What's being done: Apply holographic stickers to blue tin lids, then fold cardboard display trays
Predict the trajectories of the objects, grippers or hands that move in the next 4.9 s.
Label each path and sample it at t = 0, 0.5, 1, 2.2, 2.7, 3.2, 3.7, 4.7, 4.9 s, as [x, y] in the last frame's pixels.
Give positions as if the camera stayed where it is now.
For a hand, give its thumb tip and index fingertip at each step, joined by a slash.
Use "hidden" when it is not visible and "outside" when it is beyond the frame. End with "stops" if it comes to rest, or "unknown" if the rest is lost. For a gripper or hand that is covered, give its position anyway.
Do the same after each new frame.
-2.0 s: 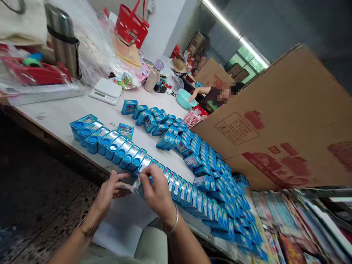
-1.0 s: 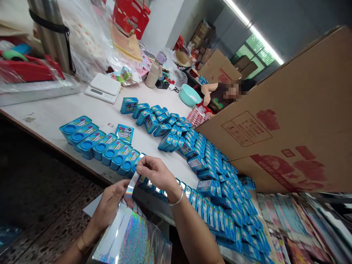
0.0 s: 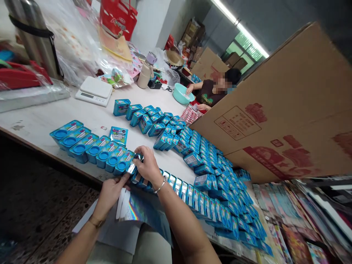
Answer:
holographic sticker sheet: [137, 211] [121, 236] [132, 238] [127, 240] [131, 227] [126, 211] [128, 235] [118, 245] [115, 233]
holographic sticker strip: hidden hidden hidden [120, 177] [120, 169] [121, 166] [124, 161] hidden hidden
holographic sticker strip: hidden hidden hidden hidden hidden hidden hidden [104, 183] [103, 170]
left hand: [132, 173]/[129, 187] [130, 207]/[128, 195] [132, 209]/[129, 193] [120, 184]/[122, 197] [119, 178]/[120, 186] [120, 177]/[120, 186] [130, 211]/[129, 197] [108, 184]/[113, 194] [109, 173]/[111, 183]
right hand: [135, 159]/[134, 154] [128, 219]/[129, 204] [136, 221]/[135, 221] [126, 168]/[128, 172] [126, 157]/[126, 159] [131, 153]/[128, 145] [133, 220]/[133, 209] [111, 169]/[114, 171] [115, 158]/[113, 161]

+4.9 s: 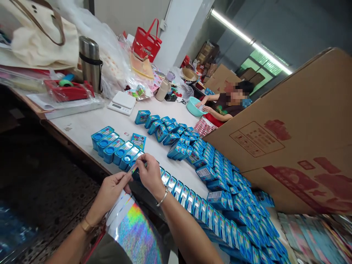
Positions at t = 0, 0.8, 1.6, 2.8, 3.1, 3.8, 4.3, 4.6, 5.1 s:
holographic sticker sheet: [135, 231] [135, 223] [132, 237] [132, 221] [132, 215] [130, 238] [131, 238] [127, 236] [121, 221]
holographic sticker strip: hidden hidden hidden hidden hidden hidden hidden [146, 187] [120, 157]
left hand: [133, 174]/[132, 183] [130, 176]/[129, 183] [130, 199]/[130, 202] [126, 164]/[127, 173] [127, 162]/[128, 173] [130, 208]/[126, 201] [129, 207]/[125, 201] [112, 193]/[118, 185] [118, 162]/[119, 173]
right hand: [139, 160]/[137, 163] [144, 168]/[144, 155] [143, 224]/[141, 227] [134, 151]/[133, 152] [133, 151]/[133, 146] [141, 234]/[142, 221] [146, 227]/[143, 230] [148, 182]/[148, 187] [125, 149]/[124, 152]

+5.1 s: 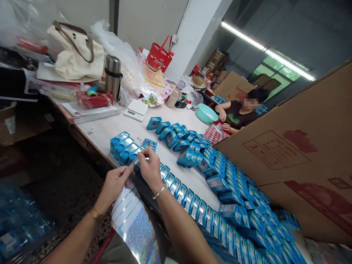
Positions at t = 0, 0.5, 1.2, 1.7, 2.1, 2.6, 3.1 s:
holographic sticker sheet: [135, 224] [139, 209] [131, 261] [140, 255] [89, 227] [113, 222] [124, 205]
holographic sticker strip: hidden hidden hidden hidden [129, 207] [121, 155] [124, 154]
left hand: [134, 166]/[133, 176] [133, 160]/[133, 170] [126, 203]/[127, 211] [131, 204]/[133, 217] [100, 183]/[107, 180] [118, 158]/[119, 169] [123, 157]/[124, 168]
right hand: [140, 153]/[139, 156] [141, 150]/[141, 149] [140, 250]/[143, 232] [155, 252]/[152, 250] [144, 182]/[143, 189] [128, 147]/[127, 150] [131, 146]/[130, 144]

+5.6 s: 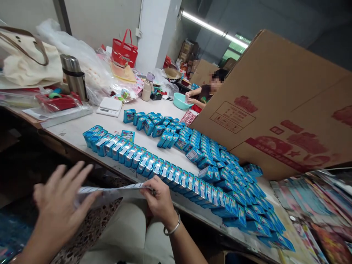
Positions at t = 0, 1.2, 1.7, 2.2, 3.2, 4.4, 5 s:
holographic sticker sheet: [113, 194] [92, 193] [81, 188] [87, 170] [77, 195] hidden [77, 170]
holographic sticker strip: hidden hidden [80, 154] [89, 138] [88, 134] hidden hidden
holographic sticker strip: hidden hidden hidden hidden hidden [71, 141] [76, 136]
left hand: [103, 190]/[105, 169] [101, 168]/[98, 177] [82, 157]/[96, 155] [90, 140]/[88, 150] [82, 159]/[87, 165] unknown
right hand: [143, 188]/[141, 189] [106, 172]/[102, 174] [87, 141]/[90, 144] [96, 131]/[97, 134] [86, 180]/[86, 170] [68, 141]/[73, 144] [77, 129]/[79, 130]

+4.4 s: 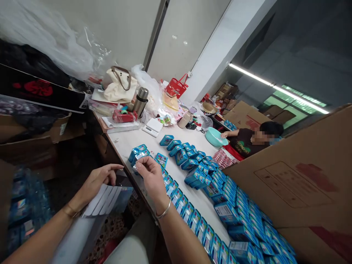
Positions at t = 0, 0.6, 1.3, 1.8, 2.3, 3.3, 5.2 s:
holographic sticker sheet: hidden [125, 188] [128, 175] [127, 176] [126, 183] [124, 182] outside
blue tin: [161, 160] [161, 160] [161, 160] [161, 160] [161, 160] [169, 156] hidden
holographic sticker strip: [137, 164] [134, 154] [135, 150] [135, 149] [138, 150] hidden hidden
right hand: [136, 164]/[137, 167] [137, 148]/[137, 149] [143, 146]/[140, 146] [143, 147]/[141, 147] [154, 145]/[153, 140] [165, 161]/[170, 151] outside

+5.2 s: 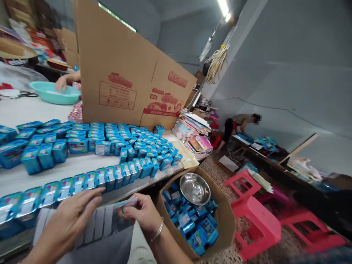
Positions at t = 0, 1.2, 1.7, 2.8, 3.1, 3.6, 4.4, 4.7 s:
holographic sticker sheet: [107, 224] [173, 189] [162, 196] [155, 185] [157, 182] [158, 183] [156, 187] [157, 192]
holographic sticker strip: hidden hidden [164, 169] [147, 164] [148, 164] [148, 165] [147, 166] [153, 159]
left hand: [108, 199]/[112, 191] [172, 176]/[170, 181] [163, 183]/[159, 173] [150, 168]/[154, 175] [150, 168]/[154, 173] [151, 168]/[155, 176] [149, 169]/[152, 180] [156, 174]/[155, 178]
right hand: [123, 212]/[128, 211] [176, 178]/[175, 177] [162, 164]/[163, 167] [144, 162]/[145, 163] [145, 161]/[147, 162] [145, 162]/[146, 163] [144, 163]/[140, 159] [154, 157]/[151, 155]

